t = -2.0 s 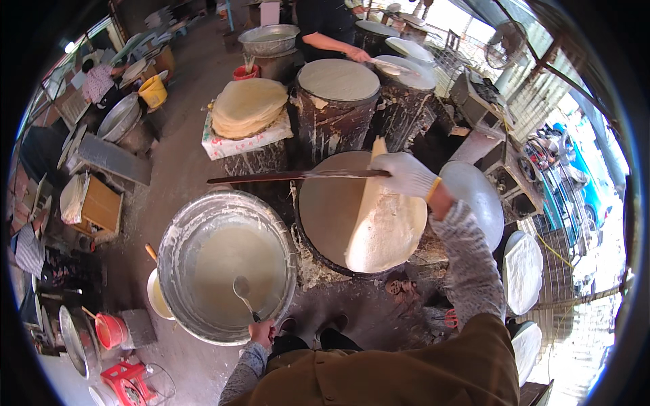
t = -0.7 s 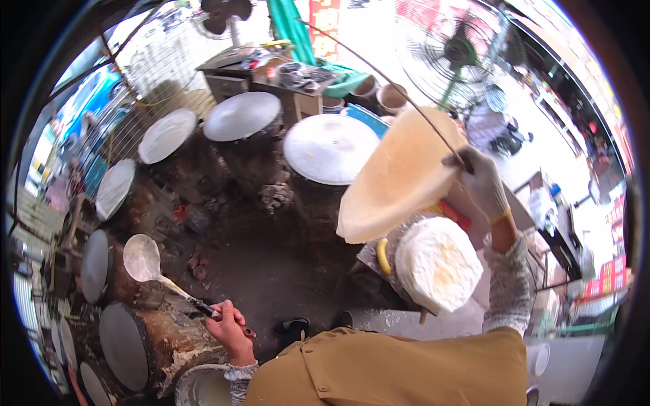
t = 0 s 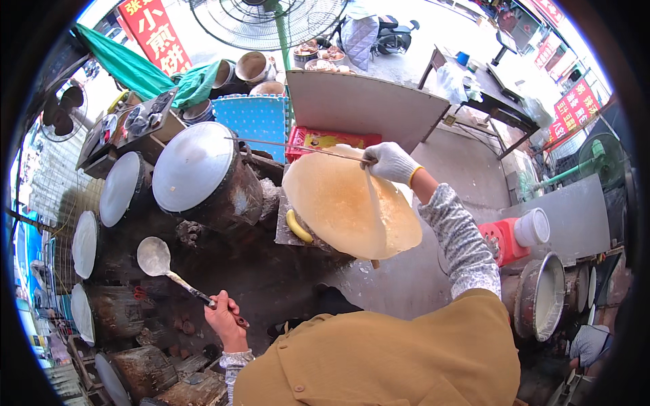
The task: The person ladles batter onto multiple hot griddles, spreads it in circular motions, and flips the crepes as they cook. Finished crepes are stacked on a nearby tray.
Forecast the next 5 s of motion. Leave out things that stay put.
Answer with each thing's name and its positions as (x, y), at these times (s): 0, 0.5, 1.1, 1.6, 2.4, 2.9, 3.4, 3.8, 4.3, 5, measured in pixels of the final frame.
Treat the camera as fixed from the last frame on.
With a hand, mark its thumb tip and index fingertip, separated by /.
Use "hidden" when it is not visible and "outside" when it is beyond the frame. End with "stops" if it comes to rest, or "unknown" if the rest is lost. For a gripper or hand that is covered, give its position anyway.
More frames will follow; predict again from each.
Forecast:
metal ladle with black handle: (177, 278) (205, 260) (216, 250) (221, 253) (216, 256) (179, 319) outside outside outside hidden
long flat wooden spreading stick: (300, 147) (358, 158) (412, 160) (396, 137) (406, 191) (293, 246) (195, 301) (188, 357) (123, 322) (79, 279)
thin round crepe: (350, 203) (357, 182) (358, 190) (362, 187) (343, 199) (343, 199) (343, 199) (343, 199) hidden hidden
left hand: (220, 291)/(217, 301) (247, 282)/(241, 289) (257, 275)/(251, 282) (261, 277)/(255, 284) (256, 280)/(250, 287) (220, 322)/(219, 331) outside outside outside (216, 399)/(214, 394)
right hand: (372, 166)/(366, 163) (408, 170)/(397, 167) (411, 187)/(421, 182) (414, 176)/(420, 176) (402, 232)/(405, 237) (330, 260)/(329, 259) (245, 319)/(240, 317) (221, 348)/(221, 349) (149, 326)/(154, 327) (87, 269)/(88, 262)

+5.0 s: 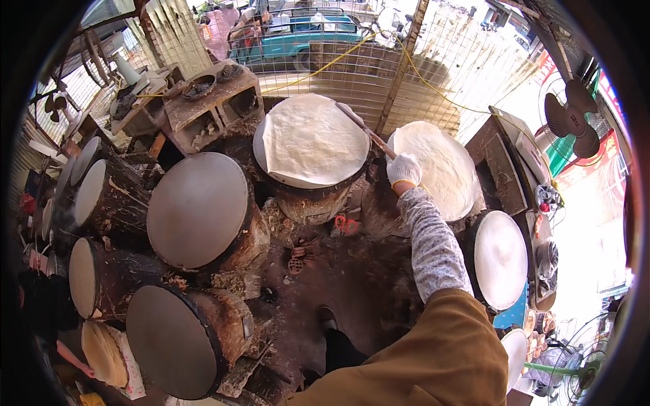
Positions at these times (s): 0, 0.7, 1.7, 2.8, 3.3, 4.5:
long flat wooden spreading stick: (368, 131) (256, 92) (459, 60) outside outside outside
thin round crepe: (435, 167) (340, 127) (414, 144) outside outside hidden
thin round crepe: (311, 140) (311, 140) (403, 151) hidden hidden hidden
left hand: (235, 366)/(245, 372) (239, 353)/(250, 359) (238, 337)/(252, 349) (323, 391)/(324, 402) (243, 405)/outside outside
right hand: (391, 159)/(401, 161) (295, 117)/(299, 119) (451, 137)/(449, 141) outside outside outside

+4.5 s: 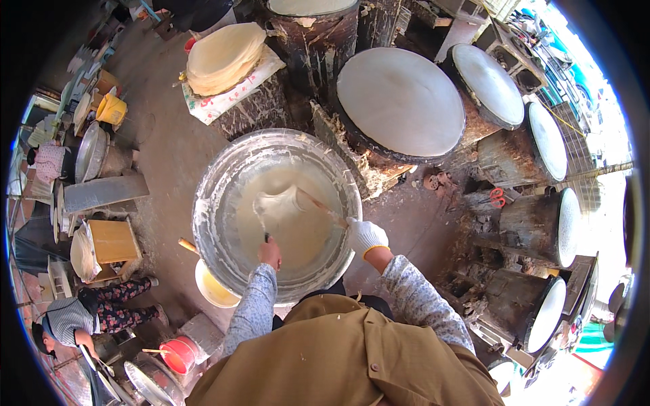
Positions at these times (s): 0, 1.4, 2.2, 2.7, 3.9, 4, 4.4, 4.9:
metal ladle with black handle: (264, 225) (248, 254) (404, 67) (419, 86) (308, 84) (251, 155) (284, 185) (301, 201)
long flat wooden spreading stick: (325, 208) (313, 190) (452, 102) (460, 108) (417, 68) (448, 92) (418, 71) (433, 74)
left hand: (272, 239)/(278, 251) (248, 296)/(266, 312) (396, 109)/(408, 138) (424, 115)/(412, 126) (327, 160)/(358, 173) (305, 213)/(332, 223) (295, 220)/(311, 229) (312, 230)/(329, 236)
right hand: (351, 230)/(351, 228) (384, 197)/(369, 182) (475, 160)/(465, 148) (472, 164)/(469, 148) (432, 99)/(427, 90) (455, 127)/(451, 113) (436, 107)/(431, 102) (455, 109)/(450, 102)

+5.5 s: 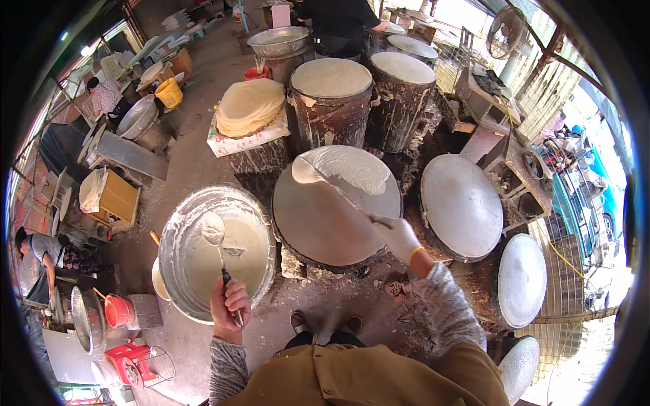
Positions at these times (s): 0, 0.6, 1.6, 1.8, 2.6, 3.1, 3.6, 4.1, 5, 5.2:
metal ladle with black handle: (220, 258) (229, 270) (237, 276) (252, 276) (228, 280) (223, 281) (238, 279) (253, 265) (273, 253) (271, 255)
long flat wooden spreading stick: (338, 191) (351, 188) (350, 215) (324, 205) (357, 256) (367, 247) (373, 231) (384, 198) (366, 205) (386, 208)
left hand: (220, 277)/(226, 287) (229, 289)/(236, 297) (241, 298)/(245, 309) (249, 298)/(254, 309) (227, 298)/(229, 310) (222, 298)/(226, 311) (234, 296)/(238, 309) (247, 290)/(253, 303) (262, 282)/(269, 299) (264, 284)/(271, 303)
right hand: (379, 221)/(377, 214) (382, 209)/(378, 206) (392, 223)/(390, 226) (376, 216)/(372, 215) (349, 303)/(347, 304) (360, 295)/(356, 300) (381, 283)/(379, 291) (401, 249)/(404, 239) (381, 242)/(381, 230) (391, 245)/(393, 236)

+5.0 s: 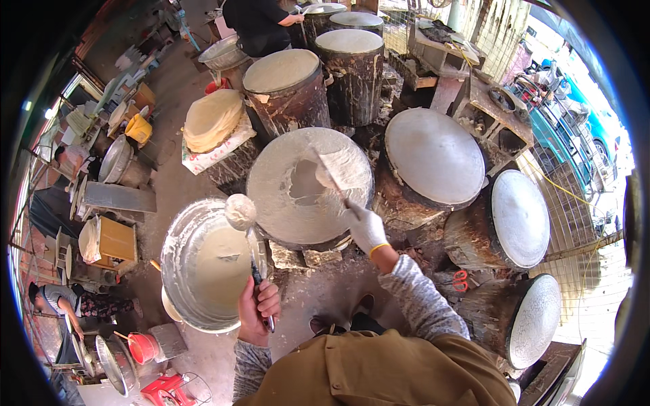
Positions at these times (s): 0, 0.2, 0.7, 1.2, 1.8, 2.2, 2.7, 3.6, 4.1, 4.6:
metal ladle with black handle: (250, 246) (248, 248) (259, 254) (258, 255) (261, 254) (266, 248) (285, 223) (207, 289) (228, 302) (219, 290)
long flat wooden spreading stick: (331, 179) (352, 176) (327, 193) (325, 174) (323, 202) (326, 222) (300, 221) (233, 256) (239, 283) (234, 276)
left hand: (247, 276)/(257, 291) (250, 278)/(259, 294) (254, 281)/(262, 297) (255, 281)/(264, 297) (259, 276)/(267, 292) (266, 266)/(275, 282) (293, 232)/(299, 243) (212, 302)/(218, 310) (236, 303)/(239, 304) (230, 293)/(237, 299)
right hand: (355, 211)/(354, 199) (367, 211)/(367, 202) (348, 236)/(350, 228) (346, 210)/(344, 203) (362, 221)/(361, 216) (356, 259)/(357, 248) (321, 256)/(317, 255) (284, 274)/(278, 263) (257, 282)/(260, 281) (253, 277)/(255, 277)

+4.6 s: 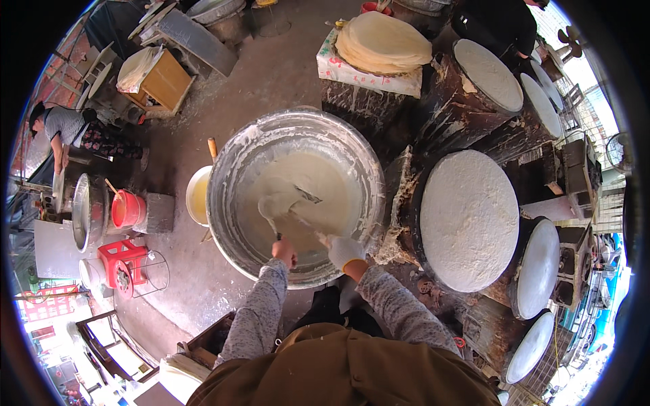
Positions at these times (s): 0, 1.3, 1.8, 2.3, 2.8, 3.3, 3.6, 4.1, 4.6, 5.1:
metal ladle with black handle: (273, 223) (253, 207) (443, 215) (572, 301) (555, 290) (574, 254) (583, 252) (560, 266) (550, 268) (543, 273)
long flat wooden spreading stick: (309, 225) (335, 200) (462, 224) (533, 317) (542, 313) (544, 295) (549, 283) (549, 276) (550, 289) (549, 269)
left hand: (283, 233)/(289, 245) (237, 229)/(235, 251) (422, 229)/(416, 257) (565, 301)/(560, 315) (542, 297)/(533, 304) (560, 266)/(554, 260) (566, 263)/(561, 275) (543, 277)/(542, 290) (533, 281)/(532, 293) (527, 286)/(527, 297)
right hand: (333, 244)/(332, 242) (380, 245)/(373, 229) (470, 286)/(470, 271) (511, 350)/(522, 344) (517, 339)/(520, 330) (518, 319)/(528, 314) (532, 301)/(532, 298) (534, 296)/(534, 292) (533, 308)/(535, 302) (537, 297)/(537, 292)

